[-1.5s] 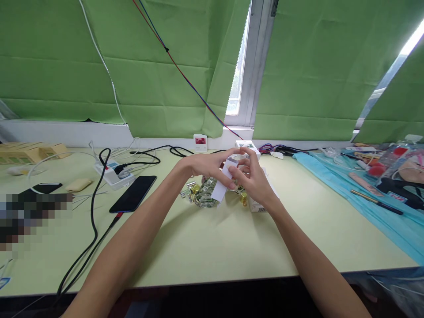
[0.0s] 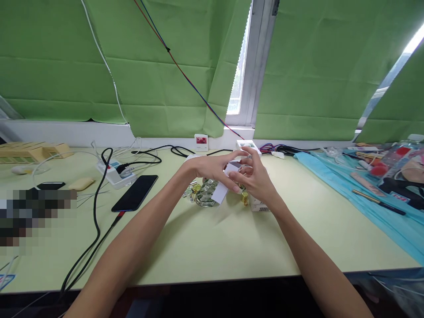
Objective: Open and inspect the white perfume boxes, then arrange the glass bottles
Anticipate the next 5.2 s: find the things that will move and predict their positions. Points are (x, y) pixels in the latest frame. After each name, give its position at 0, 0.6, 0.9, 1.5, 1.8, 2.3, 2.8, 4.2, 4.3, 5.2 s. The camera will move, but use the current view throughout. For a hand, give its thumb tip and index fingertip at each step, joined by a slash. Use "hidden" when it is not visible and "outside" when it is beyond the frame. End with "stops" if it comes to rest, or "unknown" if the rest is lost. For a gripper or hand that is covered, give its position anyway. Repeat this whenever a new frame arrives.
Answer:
left hand: (237, 193)/(251, 154) (232, 190)/(251, 151) (231, 187)/(246, 150) (230, 188)/(245, 152) (230, 187)/(249, 153) (232, 188)/(249, 154) (232, 169)/(241, 148) (236, 164)/(244, 162) (237, 164)/(245, 162) (237, 166)/(242, 164)

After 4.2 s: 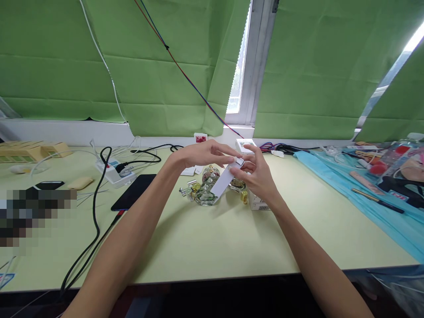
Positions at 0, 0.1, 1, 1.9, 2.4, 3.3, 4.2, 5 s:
plain white cardboard box: (225, 178) (225, 178) (225, 179) (224, 181) (224, 181) (225, 184) (223, 188) (228, 171)
left hand: (236, 162)/(244, 160) (236, 162)/(245, 160) (237, 164)/(241, 162) (241, 167)/(234, 161) (240, 172)/(234, 164) (241, 171)/(233, 164) (239, 175)/(234, 169) (235, 149)/(222, 151)
right hand: (229, 169)/(242, 148) (229, 169)/(242, 148) (227, 171)/(239, 151) (227, 172)/(236, 155) (226, 176)/(234, 155) (226, 176)/(236, 151) (223, 180)/(234, 149) (226, 174)/(234, 153)

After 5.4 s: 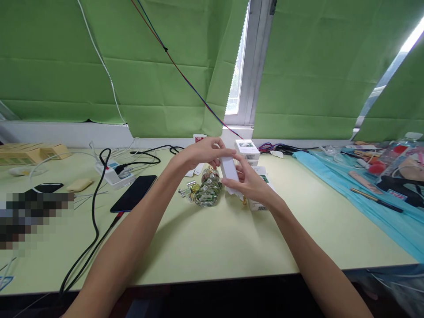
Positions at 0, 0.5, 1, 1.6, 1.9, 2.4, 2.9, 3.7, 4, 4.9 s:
left hand: (238, 154)/(224, 154) (244, 159)/(227, 156) (245, 160)/(229, 156) (245, 162)/(230, 157) (243, 163)/(231, 159) (247, 160)/(232, 159) (249, 159)/(233, 158) (248, 159)/(233, 159) stops
right hand: (221, 181)/(227, 155) (220, 183)/(228, 159) (222, 182)/(228, 163) (222, 184)/(228, 161) (226, 184)/(228, 164) (231, 182)/(230, 158) stops

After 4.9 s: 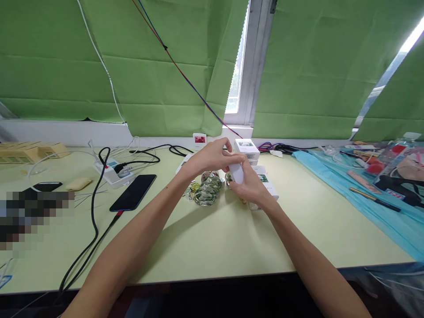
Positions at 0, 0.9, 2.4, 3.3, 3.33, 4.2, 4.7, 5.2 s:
plain white cardboard box: (237, 172) (236, 171) (236, 171) (232, 180) (232, 180) (232, 186) (234, 192) (236, 194)
white perfume box with dark yellow picture: hidden hidden (196, 163) (196, 163) (196, 163) (200, 144) (219, 143) (233, 147)
left hand: (246, 159)/(231, 156) (244, 159)/(235, 154) (203, 172)/(191, 163) (199, 173)/(190, 159) (199, 173)/(190, 158) (204, 155)/(192, 140) (222, 151)/(212, 140) (230, 166)/(225, 142)
right hand: (234, 184)/(230, 159) (232, 184)/(231, 160) (234, 184)/(232, 159) (230, 189)/(231, 163) (230, 189)/(232, 163) (230, 187)/(233, 164) (231, 179)/(233, 161) (236, 158)/(241, 150)

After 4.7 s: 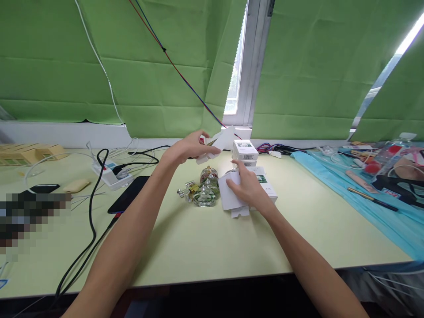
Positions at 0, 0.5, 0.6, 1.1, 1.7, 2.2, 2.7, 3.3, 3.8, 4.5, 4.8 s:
white perfume box with dark yellow picture: (217, 144) (231, 148) (235, 148) (241, 154) (241, 154) (229, 155) (230, 156) (228, 157) (232, 161) stops
left hand: (220, 152)/(211, 141) (228, 167)/(223, 143) (231, 169)/(226, 143) (227, 177)/(234, 141) (237, 176)/(235, 137) (215, 175)/(225, 145) (217, 178)/(230, 138) (216, 179)/(227, 145) (219, 182)/(233, 149) stops
right hand: (230, 180)/(231, 162) (234, 159)/(239, 151) (236, 156)/(239, 149) (241, 153)/(247, 144) (237, 154)/(242, 148) (245, 149)/(242, 152) (246, 152)/(247, 149) (241, 153)/(240, 149) (240, 155)/(242, 150) (238, 158)/(246, 145) (238, 157)/(243, 146)

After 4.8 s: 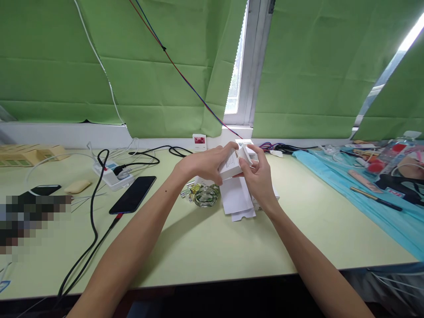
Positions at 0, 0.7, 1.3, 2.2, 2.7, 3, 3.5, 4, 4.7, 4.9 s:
left hand: (221, 184)/(236, 151) (222, 185)/(235, 151) (221, 185)/(233, 147) (221, 186)/(228, 157) (220, 186)/(227, 160) stops
right hand: (240, 157)/(245, 146) (240, 158)/(239, 144) (237, 159)/(236, 144) (241, 157)/(235, 148) (241, 159)/(235, 150) (240, 160)/(235, 150) (239, 160)/(235, 150) stops

